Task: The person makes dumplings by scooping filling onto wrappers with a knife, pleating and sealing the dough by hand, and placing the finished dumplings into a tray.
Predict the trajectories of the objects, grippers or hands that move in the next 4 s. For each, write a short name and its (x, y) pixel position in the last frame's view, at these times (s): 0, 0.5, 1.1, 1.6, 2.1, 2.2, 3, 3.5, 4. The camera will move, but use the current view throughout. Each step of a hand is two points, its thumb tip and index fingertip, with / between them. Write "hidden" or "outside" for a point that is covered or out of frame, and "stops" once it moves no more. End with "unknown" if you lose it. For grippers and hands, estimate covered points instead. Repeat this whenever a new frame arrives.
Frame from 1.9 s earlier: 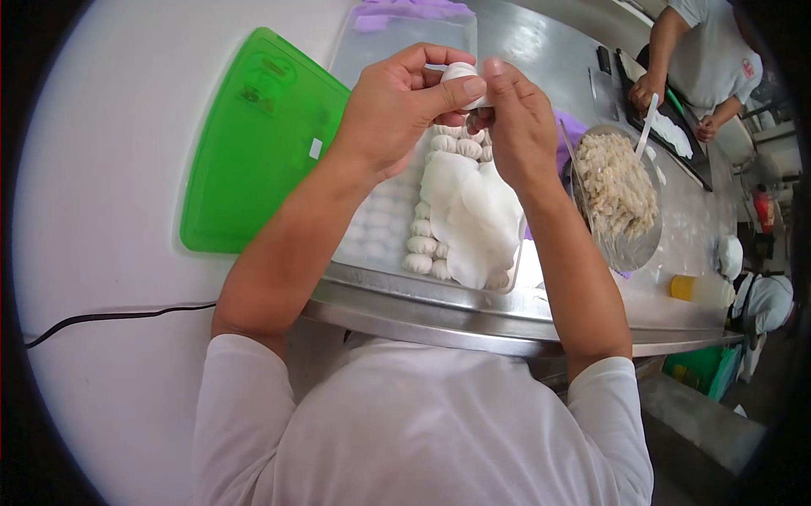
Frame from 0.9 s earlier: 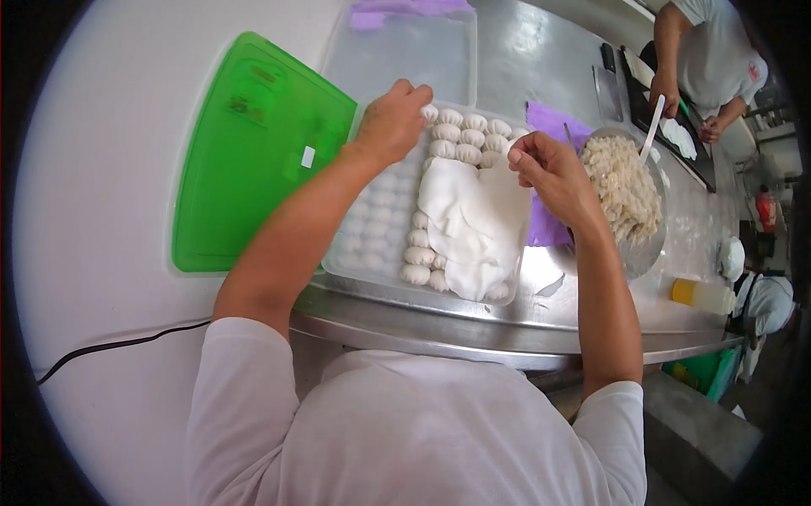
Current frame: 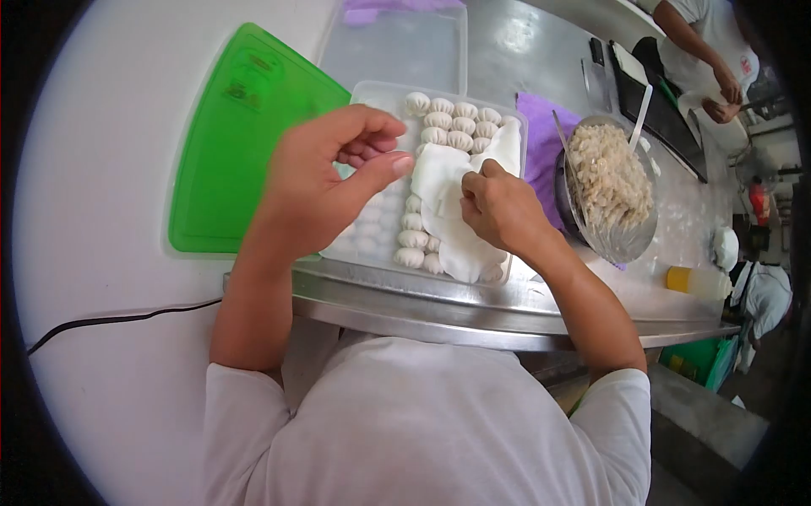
round white dumpling wrapper: (471, 185) (489, 177) (604, 241) (630, 299) (647, 293) (650, 295) (618, 276) (610, 285) (606, 285)
flat metal filling knife: (564, 144) (564, 144) (564, 144) (579, 189) (580, 213) (584, 198) (607, 264) (589, 198) (585, 193)
left hand: (403, 164)/(402, 134) (372, 172)/(369, 150) (619, 262)/(621, 241) (563, 157)/(588, 150) (568, 201)/(577, 197) (578, 199)/(588, 197) (576, 255)/(593, 256) (572, 196)/(581, 199) (567, 187)/(572, 190)
right hand: (468, 203)/(476, 197) (502, 181)/(506, 176) (630, 243)/(618, 212) (640, 297)/(638, 278) (663, 294)/(651, 271) (667, 298)/(656, 274) (643, 272)/(626, 256) (635, 274)/(617, 265) (631, 272)/(611, 262)

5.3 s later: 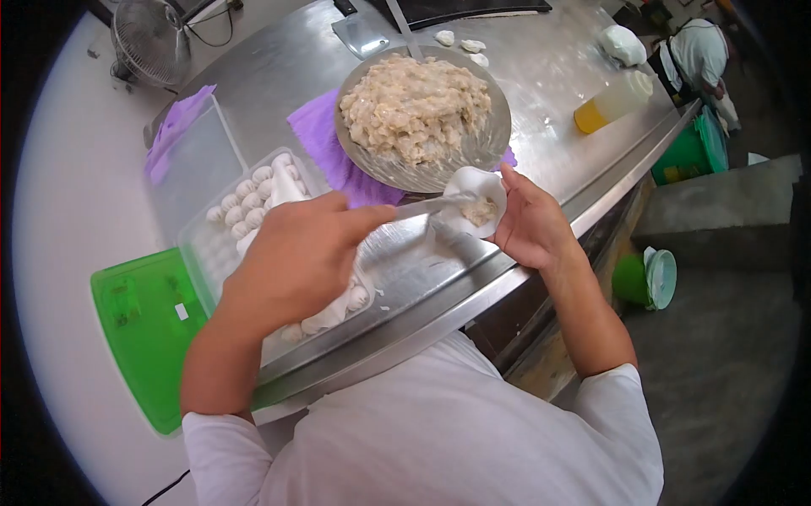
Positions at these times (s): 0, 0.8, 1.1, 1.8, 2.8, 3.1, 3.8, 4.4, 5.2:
round white dumpling wrapper: (473, 202) (464, 196) (476, 215) (369, 339) outside outside outside outside outside
flat metal filling knife: (421, 207) (429, 217) (386, 173) (362, 180) stops
left hand: (352, 238)/(387, 212) (353, 246)/(395, 218) (369, 187)/(370, 173) (384, 382)/(357, 314) outside outside outside outside outside
right hand: (507, 162)/(467, 172) (497, 160)/(460, 168) (500, 185)/(468, 184) (421, 353)/(387, 316) outside outside outside outside outside

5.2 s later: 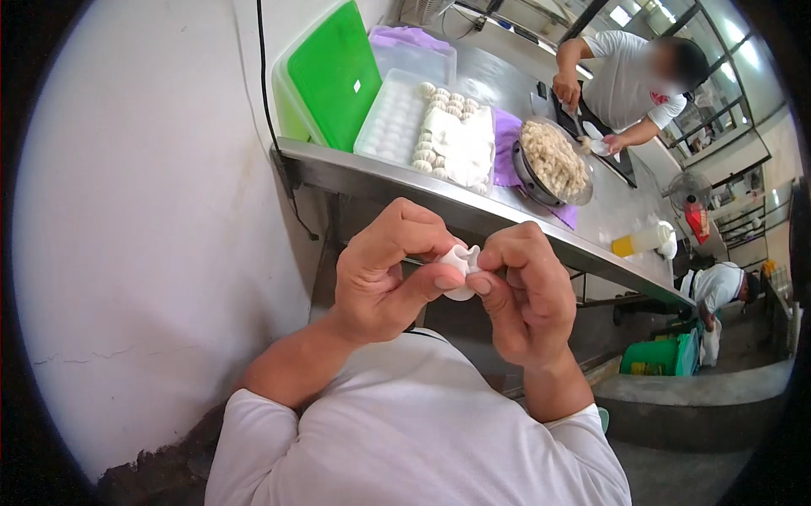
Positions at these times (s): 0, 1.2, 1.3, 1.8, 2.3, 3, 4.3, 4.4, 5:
round white dumpling wrapper: (460, 271) (497, 189) (494, 181) (455, 89) (423, 98) (432, 88) (424, 93) stops
left hand: (458, 280)/(449, 250) (516, 195)/(510, 166) (513, 186)/(507, 159) (466, 90)/(465, 75) (426, 99)/(429, 89) (437, 84)/(432, 71) (440, 114)/(438, 110) (439, 97)/(435, 98) (432, 121)/(421, 123)
right hand: (471, 274)/(481, 262) (522, 179)/(521, 194) (520, 170)/(520, 184) (511, 98)/(490, 113) (497, 115)/(493, 122) (450, 131)/(454, 120) (455, 115)/(454, 112) (444, 122)/(445, 110) (446, 115)/(448, 115)

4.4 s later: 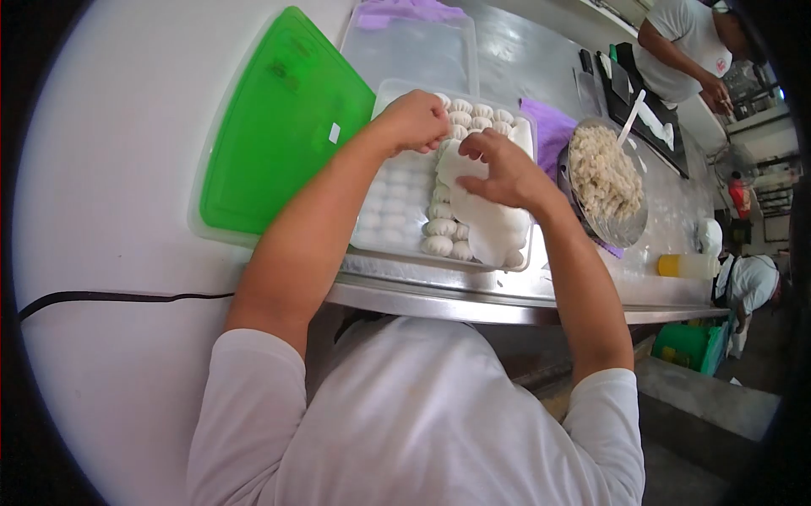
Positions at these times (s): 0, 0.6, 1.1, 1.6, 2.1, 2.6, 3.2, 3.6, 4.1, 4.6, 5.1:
round white dumpling wrapper: hidden (460, 169) (471, 176) (475, 175) (478, 185) (479, 179) (483, 194) (483, 196) (498, 207) (538, 227) (647, 239)
left hand: (456, 136)/(449, 136) (449, 167)/(434, 172) (471, 160)/(459, 163) (466, 172)/(464, 162) (459, 168)/(457, 169) (466, 165)/(455, 163) (476, 164)/(461, 158) (494, 167)/(487, 161) (475, 152)/(468, 154) (542, 216)/(534, 205) (671, 230)/(657, 222)
right hand: (466, 178)/(465, 155) (467, 166)/(470, 161) (457, 173)/(470, 160) (486, 160)/(481, 155) (485, 159)/(492, 160) (497, 159)/(506, 163) (505, 193)/(502, 187) (499, 178)/(500, 183) (504, 202)/(506, 205) (544, 220)/(542, 197) (691, 266)/(620, 179)

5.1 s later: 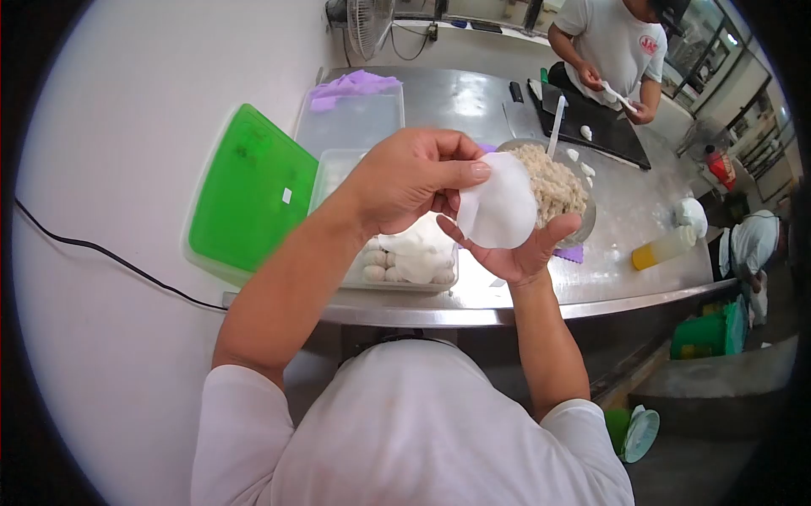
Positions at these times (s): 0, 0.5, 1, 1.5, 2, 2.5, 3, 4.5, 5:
round white dumpling wrapper: (497, 200) (498, 219) (514, 225) (550, 257) (564, 261) (565, 262) (557, 269) (556, 258) (558, 256)
flat metal filling knife: hidden hidden (489, 192) (515, 210) (514, 180) (513, 196) (530, 225) (533, 234) (541, 228)
left hand: (485, 174)/(488, 178) (468, 240)/(481, 227) (492, 246)/(503, 229) (492, 210)/(493, 204) (497, 187)/(505, 191) (492, 192)/(501, 197) (499, 218)/(515, 223) (497, 231)/(515, 233) (499, 218)/(525, 222)
right hand: (581, 213)/(475, 165) (515, 197)/(490, 194) (529, 209)/(506, 208) (563, 245)/(545, 241) (585, 252)/(566, 247) (587, 250)/(565, 247) (578, 247)/(558, 245) (574, 238)/(559, 237) (582, 238)/(561, 236)

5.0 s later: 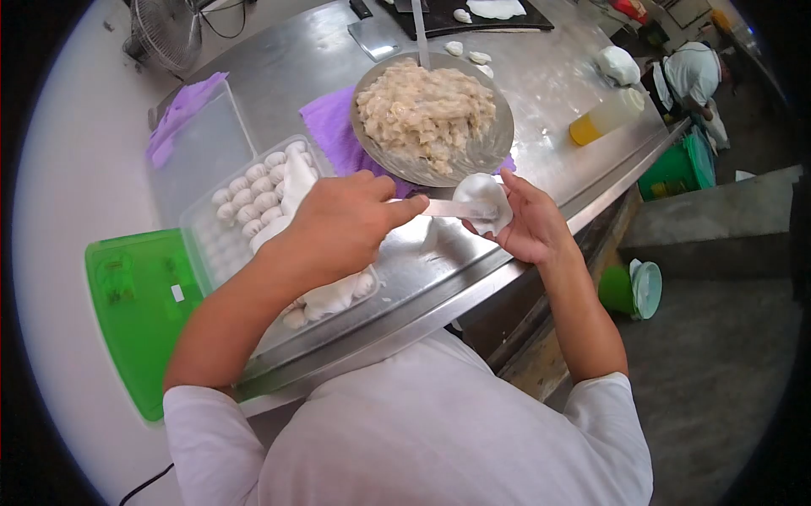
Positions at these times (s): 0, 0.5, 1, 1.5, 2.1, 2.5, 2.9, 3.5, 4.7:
round white dumpling wrapper: (483, 204) (494, 207) (492, 207) (488, 201) (494, 194) (496, 200) (497, 220) (413, 307) (434, 505)
flat metal filling knife: (441, 209) (404, 159) (407, 164) (444, 198) (443, 203) (439, 180) (405, 166) (375, 175) (375, 175)
left hand: (381, 215)/(417, 201) (366, 170)/(388, 158) (376, 169)/(385, 168) (393, 210)/(420, 200) (374, 227)/(412, 207) (382, 200)/(413, 184) (424, 180)/(416, 177) (386, 338)/(393, 299) (459, 499)/(436, 499)
right hand: (506, 170)/(477, 175) (512, 179)/(489, 182) (505, 179)/(486, 182) (505, 171)/(482, 175) (529, 158)/(488, 161) (526, 166)/(490, 166) (515, 191)/(485, 192) (437, 333)/(427, 281) (467, 494)/(465, 488)

